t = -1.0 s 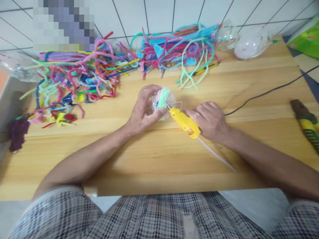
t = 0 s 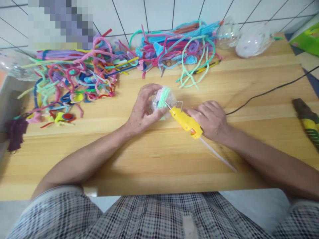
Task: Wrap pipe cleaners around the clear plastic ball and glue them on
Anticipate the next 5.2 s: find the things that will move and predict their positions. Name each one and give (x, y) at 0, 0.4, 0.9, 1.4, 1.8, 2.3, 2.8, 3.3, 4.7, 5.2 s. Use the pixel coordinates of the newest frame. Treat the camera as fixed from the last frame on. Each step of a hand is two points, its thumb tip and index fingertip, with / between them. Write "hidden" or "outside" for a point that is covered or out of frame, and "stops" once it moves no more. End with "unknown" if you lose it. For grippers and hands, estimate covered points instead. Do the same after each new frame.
right hand: (187, 120)/(182, 112) (187, 120)/(182, 112) (187, 120)/(183, 112) (186, 125)/(182, 112) (187, 120)/(182, 111) (187, 120)/(184, 111) (190, 118)/(185, 112) (187, 123)/(185, 113) (190, 126)/(185, 113) (188, 128)/(183, 113)

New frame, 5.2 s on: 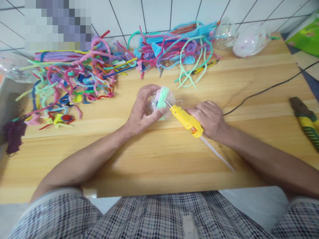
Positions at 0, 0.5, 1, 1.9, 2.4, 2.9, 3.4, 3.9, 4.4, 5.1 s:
yellow hot glue gun: (188, 121) (189, 122) (188, 121) (204, 108) (266, 58) (255, 69) stops
mint green pipe cleaner: (190, 40) (190, 40) (190, 40) (190, 40) (190, 40) (190, 40) (190, 40) (198, 42) (207, 46) (202, 64)
right hand: (187, 128)/(182, 112) (187, 123)/(184, 113) (188, 125)/(182, 113) (195, 109)/(196, 102) (250, 68)/(252, 75) (243, 91)/(255, 83) (205, 84)/(204, 85) (193, 66)/(195, 72) (191, 55)/(197, 66) (184, 88)/(188, 90)

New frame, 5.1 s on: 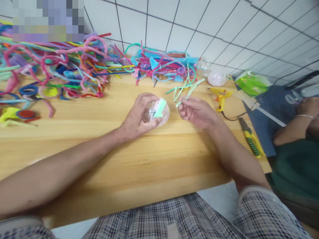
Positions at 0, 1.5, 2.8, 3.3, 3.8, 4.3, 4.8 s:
mint green pipe cleaner: (195, 85) (203, 82) (223, 65) (234, 89) (209, 54) (207, 50) (193, 78)
right hand: (180, 100)/(180, 102) (193, 111)/(193, 108) (159, 109)/(170, 107) (159, 110)/(168, 107) (162, 111)/(168, 106) (160, 109)/(168, 103) (162, 109)/(164, 101)

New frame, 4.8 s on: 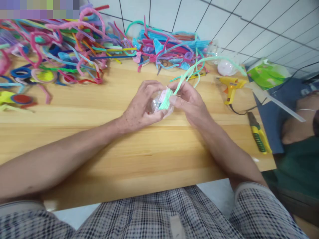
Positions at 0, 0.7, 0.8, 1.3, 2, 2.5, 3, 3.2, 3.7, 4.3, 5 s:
mint green pipe cleaner: (205, 60) (203, 61) (202, 63) (201, 60) (235, 72) (248, 69) (228, 63) (237, 44) (228, 68) (199, 74) (193, 79)
left hand: (166, 113)/(168, 90) (166, 115)/(167, 89) (166, 115)/(167, 90) (167, 112)/(165, 90) (165, 110)/(165, 90) (164, 110)/(166, 91) (163, 107)/(162, 91) (164, 107)/(162, 90) (164, 107)/(164, 90) (167, 107)/(165, 91) (168, 109)/(167, 91)
right hand: (166, 97)/(168, 90) (161, 99)/(167, 89) (161, 100)/(167, 88) (166, 95)/(166, 87) (162, 98)/(166, 99) (162, 99)/(167, 97) (166, 95)/(171, 96) (163, 98)/(169, 97) (170, 98)/(170, 89) (164, 104)/(167, 101) (165, 102)/(169, 102)

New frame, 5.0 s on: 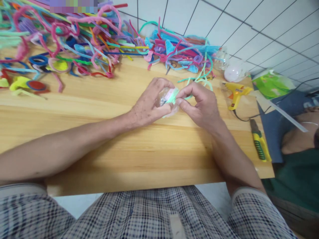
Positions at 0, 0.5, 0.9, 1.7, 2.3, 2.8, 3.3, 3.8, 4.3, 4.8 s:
mint green pipe cleaner: (203, 81) (204, 85) (205, 87) (188, 98) (187, 98) (188, 98) (188, 98) (212, 90) (217, 100) (220, 95)

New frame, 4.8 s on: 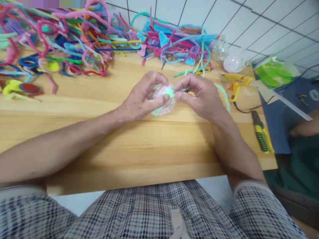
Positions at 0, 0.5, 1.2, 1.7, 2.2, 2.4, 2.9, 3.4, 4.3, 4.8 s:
mint green pipe cleaner: (217, 86) (219, 97) (187, 92) (235, 76) (215, 84) (215, 82) (224, 76) (238, 67) (227, 78) (225, 80)
left hand: (169, 99)/(167, 87) (170, 101)/(167, 88) (172, 104)/(170, 88) (171, 104)/(170, 88) (170, 108)/(171, 85) (172, 106)/(169, 86) (172, 107)/(171, 88) (171, 107)/(168, 87) stops
right hand: (168, 96)/(175, 93) (168, 96)/(175, 92) (172, 99)/(174, 95) (168, 96)/(175, 95) (168, 96)/(176, 95) (168, 96)/(176, 96) (172, 98)/(178, 100) (171, 97)/(176, 99) (174, 93)/(171, 101) (174, 93)/(171, 100)

